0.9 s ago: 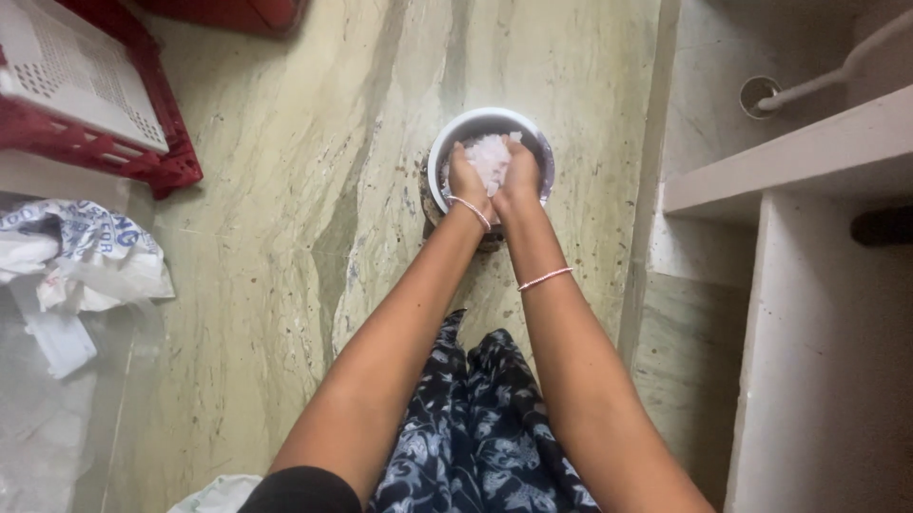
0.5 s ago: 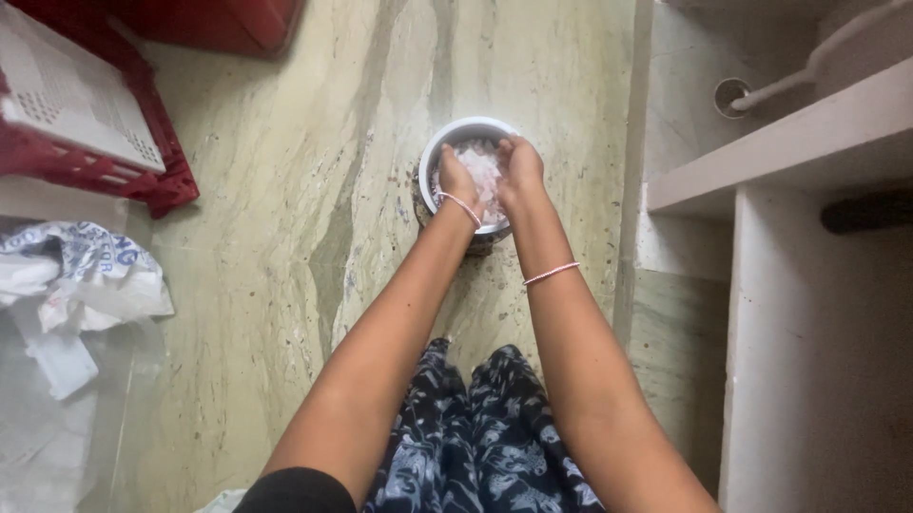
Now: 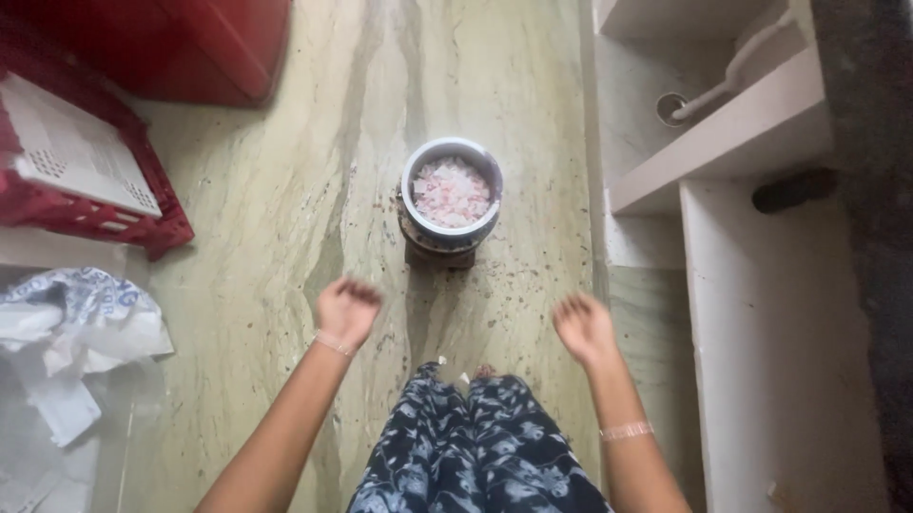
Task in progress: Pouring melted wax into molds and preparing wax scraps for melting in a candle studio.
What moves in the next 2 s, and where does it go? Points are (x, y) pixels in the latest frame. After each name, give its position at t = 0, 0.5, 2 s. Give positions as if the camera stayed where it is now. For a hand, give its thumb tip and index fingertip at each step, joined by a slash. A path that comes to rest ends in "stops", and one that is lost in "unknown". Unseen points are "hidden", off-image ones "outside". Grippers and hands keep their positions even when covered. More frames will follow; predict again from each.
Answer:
left hand: (347, 278)/(353, 283) (435, 373)/(439, 385) outside
right hand: (581, 297)/(575, 301) outside outside

